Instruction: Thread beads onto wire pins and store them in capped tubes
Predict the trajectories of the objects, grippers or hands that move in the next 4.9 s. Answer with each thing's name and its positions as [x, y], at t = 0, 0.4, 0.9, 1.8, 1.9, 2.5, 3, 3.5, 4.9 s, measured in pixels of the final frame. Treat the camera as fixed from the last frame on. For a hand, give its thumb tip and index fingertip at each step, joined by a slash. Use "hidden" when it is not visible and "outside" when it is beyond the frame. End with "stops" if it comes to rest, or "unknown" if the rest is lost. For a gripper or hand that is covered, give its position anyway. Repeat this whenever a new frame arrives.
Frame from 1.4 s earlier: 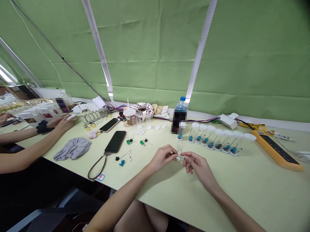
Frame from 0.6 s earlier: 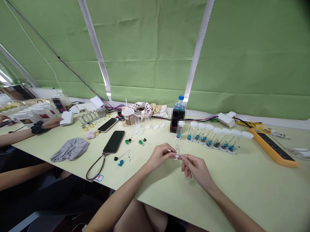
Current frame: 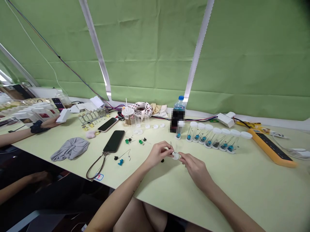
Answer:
bent wire pin with black bead: [173, 150] [175, 152] [172, 150] [175, 160] [175, 159] [163, 151] [172, 153] [168, 147] [179, 156]
thin metal rod: [179, 154] [182, 158] [180, 157] [177, 158] [177, 158] [173, 169] [172, 168] [172, 167] [184, 165]
left hand: [173, 151]/[174, 152] [176, 154]/[177, 156] [174, 153]/[175, 154] [174, 154]/[177, 157] [171, 151]/[175, 154] [163, 151]/[165, 153] [169, 154]/[169, 158] [166, 147]/[167, 148] [180, 158]/[181, 161]
right hand: [183, 161]/[177, 155] [185, 157]/[182, 162] [183, 158]/[180, 156] [179, 157]/[181, 168] [180, 157]/[180, 168] [179, 170]/[178, 174] [180, 168]/[175, 170] [180, 169]/[173, 168] [186, 160]/[185, 167]

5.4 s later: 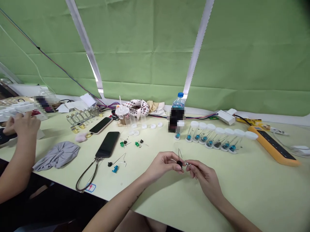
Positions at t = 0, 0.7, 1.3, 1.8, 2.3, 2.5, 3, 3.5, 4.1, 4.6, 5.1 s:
bent wire pin with black bead: [180, 163] [183, 166] [156, 138] [154, 139] [157, 140] [157, 141] [165, 156] [172, 162] [179, 170] [177, 175] [176, 177]
round black bead: [161, 164] [161, 164] [161, 164] [161, 164] [161, 164] [160, 164] [177, 175] [180, 167] [181, 170] [179, 175] [178, 177]
thin metal rod: [187, 164] [188, 167] hidden hidden hidden [184, 173] hidden hidden hidden hidden hidden
left hand: [184, 169]/[183, 164] [184, 168]/[187, 165] [158, 140]/[157, 137] [155, 140]/[155, 137] [158, 143]/[158, 141] [158, 143]/[158, 140] [168, 161]/[164, 154] [176, 170]/[178, 162] [163, 141]/[163, 137] [176, 131]/[174, 122] [177, 135]/[175, 125]
right hand: [192, 166]/[186, 164] [193, 171]/[187, 172] [184, 174]/[179, 176] [181, 174]/[174, 171] [163, 170]/[163, 163] [160, 166]/[162, 166] [176, 176]/[173, 178] [182, 170]/[176, 162] [181, 173]/[177, 165] [178, 178]/[172, 168] [177, 180]/[171, 170]

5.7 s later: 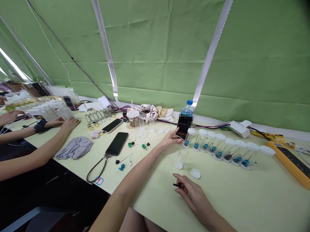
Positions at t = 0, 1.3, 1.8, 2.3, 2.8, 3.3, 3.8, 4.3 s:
bent wire pin with black bead: [178, 186] [178, 171] stops
round black bead: [180, 186] [186, 175] [186, 177] [186, 177] hidden hidden hidden hidden
left hand: [182, 141]/[180, 129] [181, 177]/[180, 169] [181, 177]/[180, 168] [180, 175]/[179, 168] [180, 175]/[178, 168] [181, 178]/[179, 170] stops
right hand: [179, 189]/[173, 177] [185, 178]/[184, 175] [186, 179]/[184, 175] [186, 180]/[183, 176] [186, 180]/[182, 178] [185, 181]/[182, 178] [186, 178]/[185, 176] [186, 176]/[186, 174]

